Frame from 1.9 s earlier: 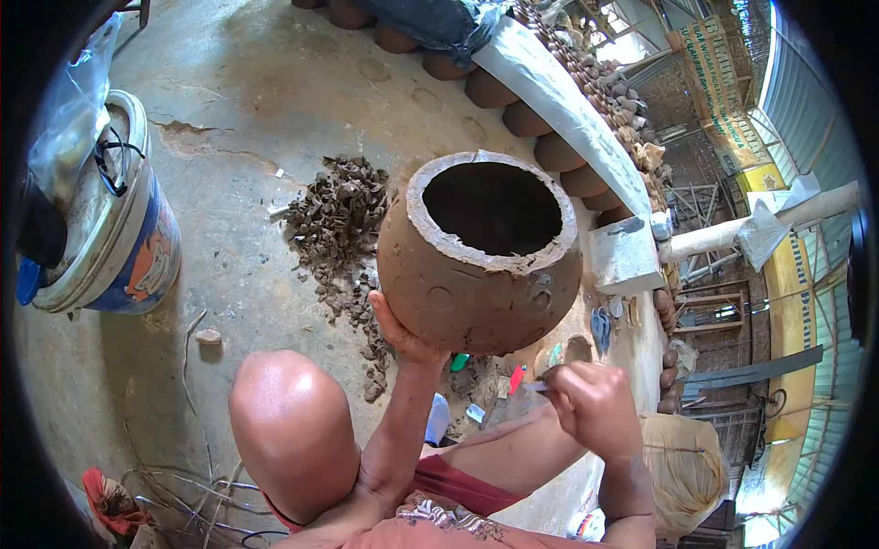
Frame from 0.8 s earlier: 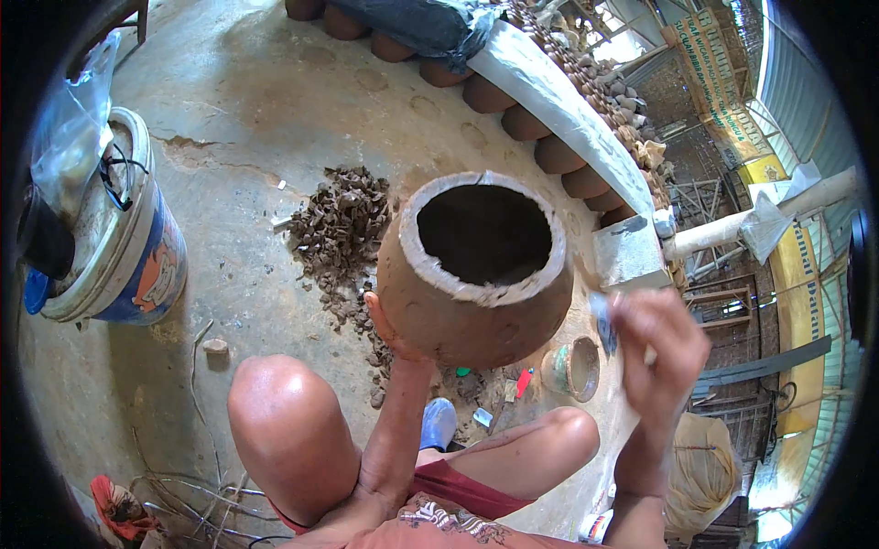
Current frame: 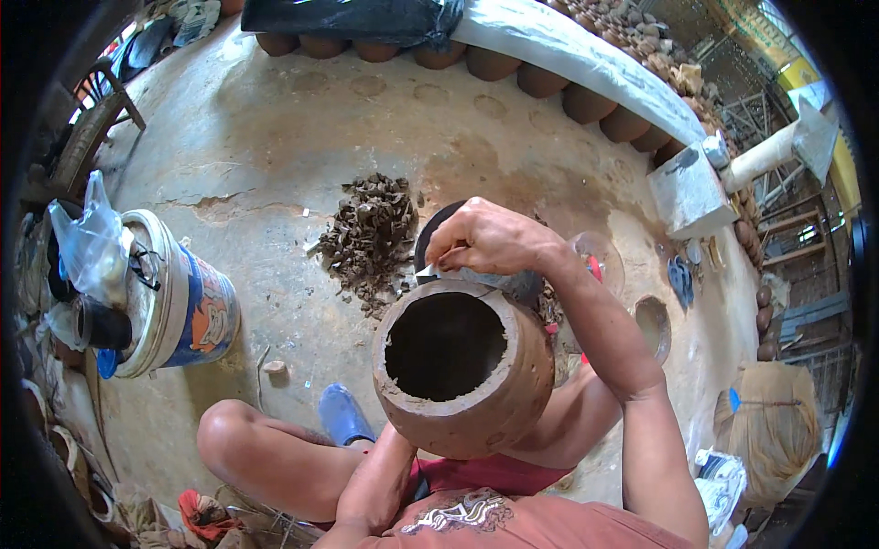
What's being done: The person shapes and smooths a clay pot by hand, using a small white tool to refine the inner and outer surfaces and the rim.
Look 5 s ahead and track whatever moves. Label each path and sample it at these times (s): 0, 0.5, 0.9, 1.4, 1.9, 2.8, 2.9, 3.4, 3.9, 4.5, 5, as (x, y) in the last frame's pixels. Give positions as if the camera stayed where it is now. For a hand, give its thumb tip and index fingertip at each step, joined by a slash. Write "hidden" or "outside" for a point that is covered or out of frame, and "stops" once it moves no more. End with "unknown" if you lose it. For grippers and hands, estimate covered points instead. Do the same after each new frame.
round brown clay pot: (463, 368) (450, 389) (447, 405) (452, 413) (464, 430) (482, 413) (478, 411) (473, 411) (492, 389) (509, 381) hidden
small white scraper: (427, 273) (476, 304) (499, 355) (495, 380) (544, 390) (422, 343) (439, 339) (496, 420) (474, 309) (426, 352) (429, 313)
left hand: (394, 344)/(428, 334) (403, 334)/(435, 328) (403, 358)/(434, 352) (413, 369)/(442, 365) (427, 374)/(455, 370) (429, 357)/(457, 351) (434, 356)/(462, 350) (434, 355)/(462, 350) (426, 344)/(451, 335) (440, 330)/(471, 321) unknown
right hand: (445, 268)/(432, 260) (492, 294)/(481, 292) (512, 362)/(504, 349) (518, 393)/(504, 379) (561, 400)/(557, 390) (455, 334)/(436, 328) (473, 334)/(452, 330) (524, 412)/(509, 397) (487, 299)/(481, 300) (436, 343)/(438, 338) (452, 315)/(445, 308)

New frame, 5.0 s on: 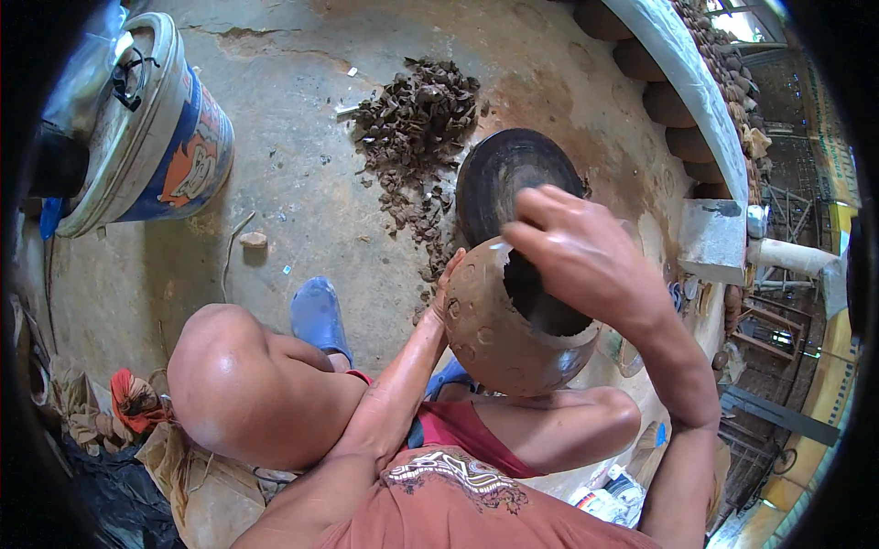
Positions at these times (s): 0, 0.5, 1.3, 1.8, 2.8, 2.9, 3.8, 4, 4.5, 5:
round brown clay pot: hidden hidden hidden hidden (540, 286) (544, 292) (525, 276) (514, 272) (688, 278) (651, 261)
small white scraper: (505, 244) (544, 347) (597, 268) (613, 271) (583, 209) (549, 205) (611, 347) hidden hidden hidden
right hand: (533, 259)/(528, 247) (569, 375)/(566, 358) (608, 289)/(605, 278) (625, 292)/(631, 276) (593, 205)/(587, 201) (568, 201)/(560, 197) (621, 351)/(619, 345) (577, 336)/(580, 319) (697, 372)/(703, 302) (719, 318)/(700, 262)

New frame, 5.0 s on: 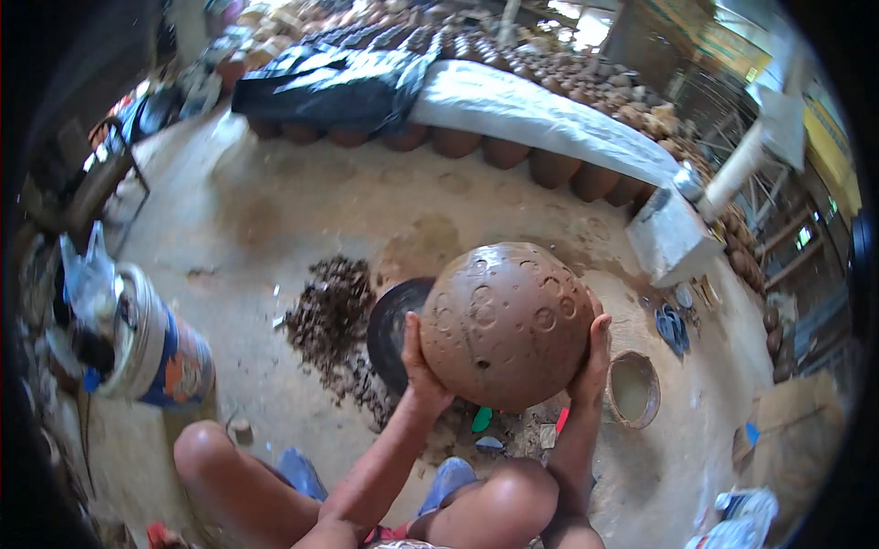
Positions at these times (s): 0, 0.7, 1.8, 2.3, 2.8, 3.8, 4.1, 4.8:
round brown clay pot: (507, 325) (485, 328) (471, 325) (444, 322) (437, 323) (419, 329) (427, 332) (439, 315)
small white scraper: hidden hidden hidden hidden (490, 445) (573, 343) (544, 328) (438, 273)
left hand: (403, 311)/(457, 299) (426, 358)/(463, 361) (417, 362)/(470, 356) (391, 361)/(420, 371) (396, 374)/(372, 375) (343, 311)/(346, 306) (350, 349)/(344, 337) (447, 359)/(380, 319)
right hand: (616, 317)/(582, 283) (509, 260)/(508, 281) (471, 266)/(482, 279) (483, 259)/(497, 260) (505, 450)/(506, 441) (577, 352)/(574, 349) (568, 355)/(569, 355) (447, 265)/(444, 262)

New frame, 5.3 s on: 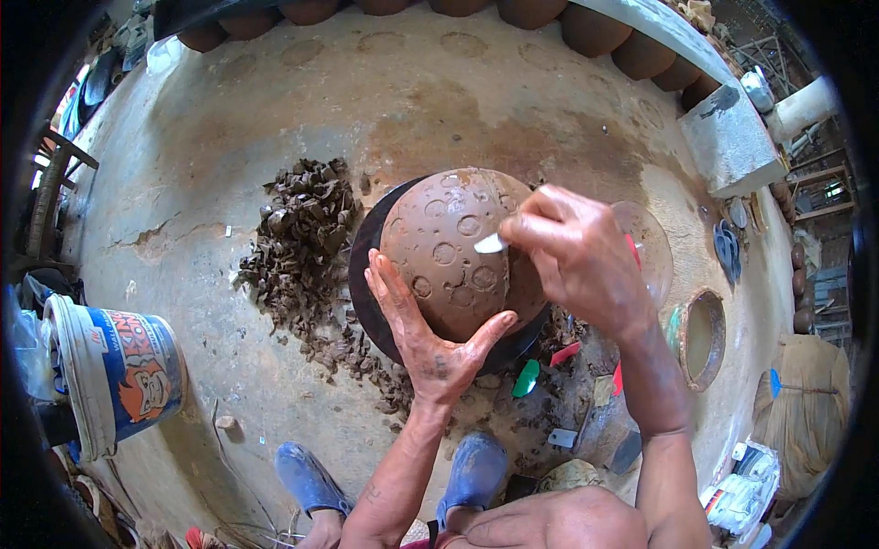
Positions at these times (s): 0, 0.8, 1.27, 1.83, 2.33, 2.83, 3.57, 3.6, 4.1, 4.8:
round brown clay pot: (463, 255) (468, 258) (467, 260) (469, 257) (469, 257) (460, 252) (489, 263) (489, 263) (504, 268) (443, 255)
small white scraper: (490, 243) (476, 183) (487, 308) (458, 415) (474, 325) (449, 341) (449, 326) (449, 326) (486, 323) (443, 181)
left hand: (511, 319)/(381, 253) (500, 373)/(455, 325) (502, 332)/(401, 273) (461, 403)/(455, 390) (473, 349)/(386, 303) (468, 344)/(411, 309) (441, 340)/(400, 264) (448, 334)/(415, 249) (465, 330)/(464, 239) (353, 326)/(331, 311)
right hand: (529, 242)/(513, 236) (508, 178)/(494, 169) (514, 331)/(502, 308) (489, 409)/(481, 400) (490, 354)/(480, 330) (471, 368)/(461, 351) (464, 323)/(461, 320) (463, 322)/(462, 319) (487, 341)/(484, 338) (460, 160)/(444, 156)

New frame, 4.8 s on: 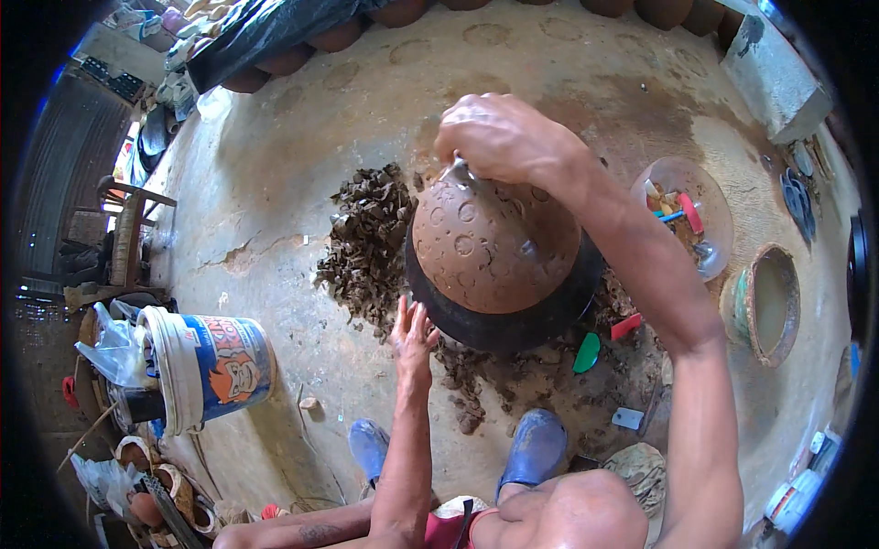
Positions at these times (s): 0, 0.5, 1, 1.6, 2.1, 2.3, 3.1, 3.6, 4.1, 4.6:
small white scraper: (459, 166) (558, 273) (554, 172) (517, 302) (523, 337) (491, 361) (523, 304) (438, 350) (469, 156) (570, 297)
left hand: (418, 309)/(400, 298) (437, 302)/(424, 294) (431, 307)/(423, 300) (499, 332)/(429, 314) (484, 355)/(438, 331) (476, 369)/(477, 354) (464, 297)/(397, 225) (398, 361)/(392, 331) (424, 318)/(400, 303) (433, 301)/(404, 283)
right hand: (468, 145)/(456, 144) (567, 296)/(560, 284) (570, 182)/(557, 173) (536, 325)/(527, 306) (538, 348)/(530, 339) (505, 372)/(500, 363) (517, 318)/(513, 315) (448, 365)/(441, 348) (513, 156)/(493, 146) (576, 316)/(571, 302)

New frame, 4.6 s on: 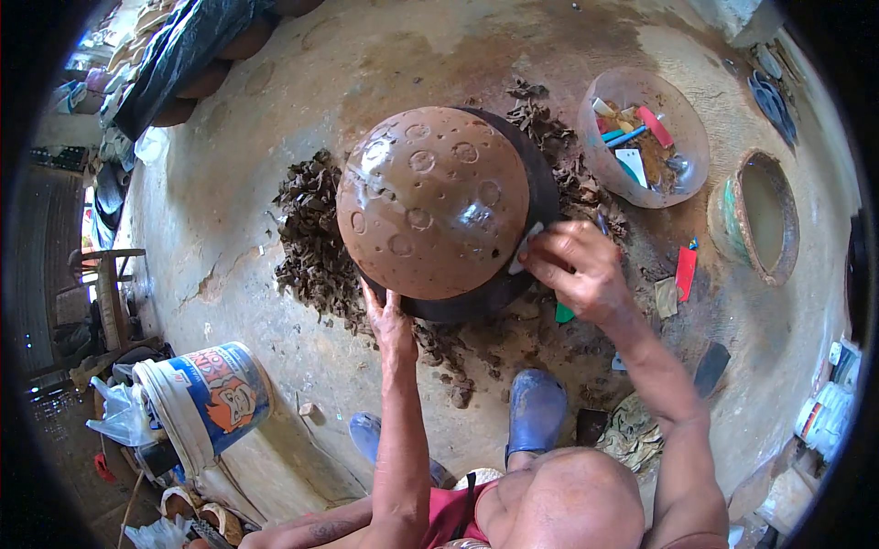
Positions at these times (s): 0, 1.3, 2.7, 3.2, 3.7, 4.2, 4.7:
round brown clay pot: (433, 203) (421, 212) (383, 234) (377, 245) (379, 239) (372, 232) (380, 224)
small white scraper: (526, 248) (450, 160) (424, 107) (502, 264) (438, 129) (507, 259) (508, 222)
left hand: (394, 279)/(365, 268) (355, 231)/(355, 221) (331, 225)/(335, 218) (322, 240)/(327, 233) (319, 244)/(324, 237) (332, 246)/(337, 240) (377, 246)/(378, 241)
right hand: (539, 268)/(528, 254) (480, 154)/(454, 152) (459, 109)/(434, 98) (516, 277)/(514, 256) (458, 141)/(440, 129) (517, 268)/(511, 253) (515, 245)/(512, 225)

